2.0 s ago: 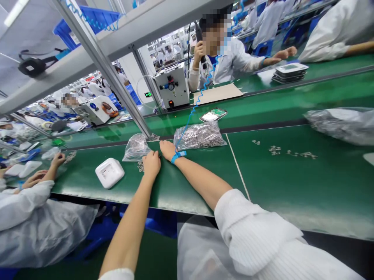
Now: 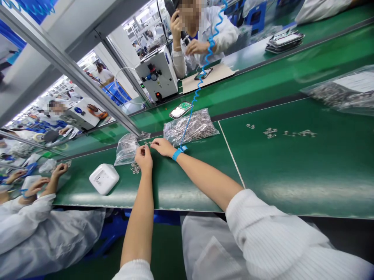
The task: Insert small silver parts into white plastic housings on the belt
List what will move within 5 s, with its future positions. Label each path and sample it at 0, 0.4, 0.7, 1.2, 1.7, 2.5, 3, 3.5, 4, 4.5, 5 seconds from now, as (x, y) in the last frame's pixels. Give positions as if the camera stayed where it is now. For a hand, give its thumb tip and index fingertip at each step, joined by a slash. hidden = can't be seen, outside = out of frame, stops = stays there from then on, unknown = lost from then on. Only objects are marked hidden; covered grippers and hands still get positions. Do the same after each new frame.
left hand: (146, 147)/(146, 147) (148, 146)/(144, 143) (149, 146)/(150, 146) (149, 149)/(150, 146) (151, 149)/(153, 147) (151, 148)/(151, 148) (152, 148)/(154, 150) (153, 148)/(152, 148) (153, 151)/(155, 149) (153, 147)/(153, 146) (151, 151)/(153, 150)
right hand: (150, 146)/(151, 148) (155, 140)/(154, 146) (153, 139)/(154, 147) (153, 145)/(151, 148) (151, 142)/(154, 148) (150, 144)/(153, 150) (153, 143)/(152, 147) (151, 142)/(154, 148) (153, 145)/(153, 147) unknown

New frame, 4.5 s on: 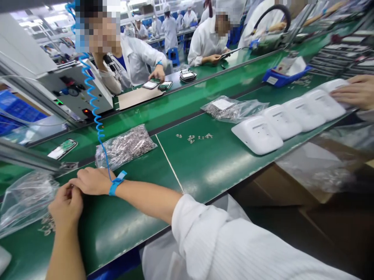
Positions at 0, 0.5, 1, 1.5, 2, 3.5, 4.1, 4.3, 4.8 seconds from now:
left hand: (78, 186)/(78, 184) (76, 192)/(80, 189) stops

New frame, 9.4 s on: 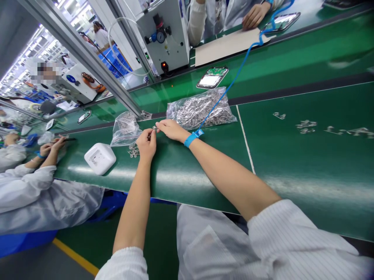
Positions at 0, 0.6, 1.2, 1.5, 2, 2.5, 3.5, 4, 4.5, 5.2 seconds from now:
bunch of small silver parts: (152, 132) (152, 130) (152, 133) (154, 132) (161, 132) stops
left hand: (154, 131)/(155, 133) (153, 129)/(152, 134) (152, 131)/(152, 136) (156, 130)/(156, 135) (160, 128)/(161, 130) (162, 131)/(161, 133) (164, 133)/(165, 133) (159, 129)/(159, 131) (160, 131)/(160, 131) (162, 132)/(161, 132)
right hand: (154, 123)/(158, 133) (155, 128)/(156, 131) (155, 130)/(155, 134) (158, 129)/(159, 134) (166, 130)/(170, 134) (165, 128)/(170, 134) (161, 127)/(172, 135) (165, 134)/(167, 137) (162, 129)/(168, 136) (162, 129)/(167, 135)

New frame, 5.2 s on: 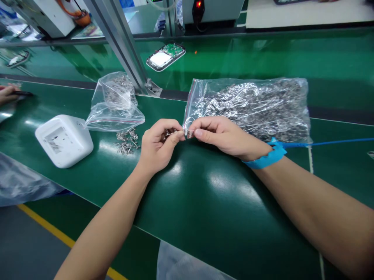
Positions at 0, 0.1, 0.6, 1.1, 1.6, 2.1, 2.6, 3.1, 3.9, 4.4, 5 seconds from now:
bunch of small silver parts: (182, 134) (182, 134) (191, 140) (179, 130) (187, 138) (189, 137) (172, 130) (176, 132) (185, 124) (188, 129) (185, 132)
left hand: (184, 134)/(181, 131) (184, 134)/(182, 132) (193, 140)/(187, 144) (184, 127)/(179, 131) (191, 138)/(187, 139) (191, 138)/(187, 140) (178, 131)/(177, 131) (182, 134)/(174, 126) (185, 130)/(179, 124) (185, 132)/(183, 133) (180, 135)/(180, 138)
right hand: (192, 133)/(190, 139) (192, 135)/(191, 139) (189, 129)/(192, 133) (186, 134)/(194, 135) (187, 135)/(186, 136) (190, 133)/(196, 138) (194, 119)/(192, 126) (185, 138)/(185, 125) (194, 123)/(196, 118) (193, 128)/(195, 122) (191, 131)/(189, 131)

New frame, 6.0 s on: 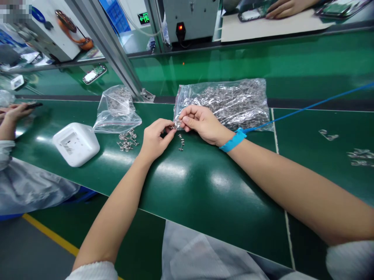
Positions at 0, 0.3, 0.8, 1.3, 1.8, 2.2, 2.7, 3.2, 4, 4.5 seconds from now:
left hand: (175, 129)/(175, 127) (171, 129)/(173, 131) (174, 128)/(174, 130) (173, 128)/(173, 130) (175, 129)/(174, 130) (170, 123)/(167, 123) (173, 126)/(169, 125) (174, 127)/(171, 125) (175, 130)/(174, 134) (175, 131)/(175, 136)
right hand: (180, 118)/(182, 119) (175, 128)/(176, 119) (179, 125)/(176, 129) (178, 128)/(178, 127) (177, 129)/(178, 131) (175, 134)/(174, 125) (175, 128)/(176, 128) (174, 130)/(171, 125) (175, 131)/(177, 132) (178, 128)/(175, 129)

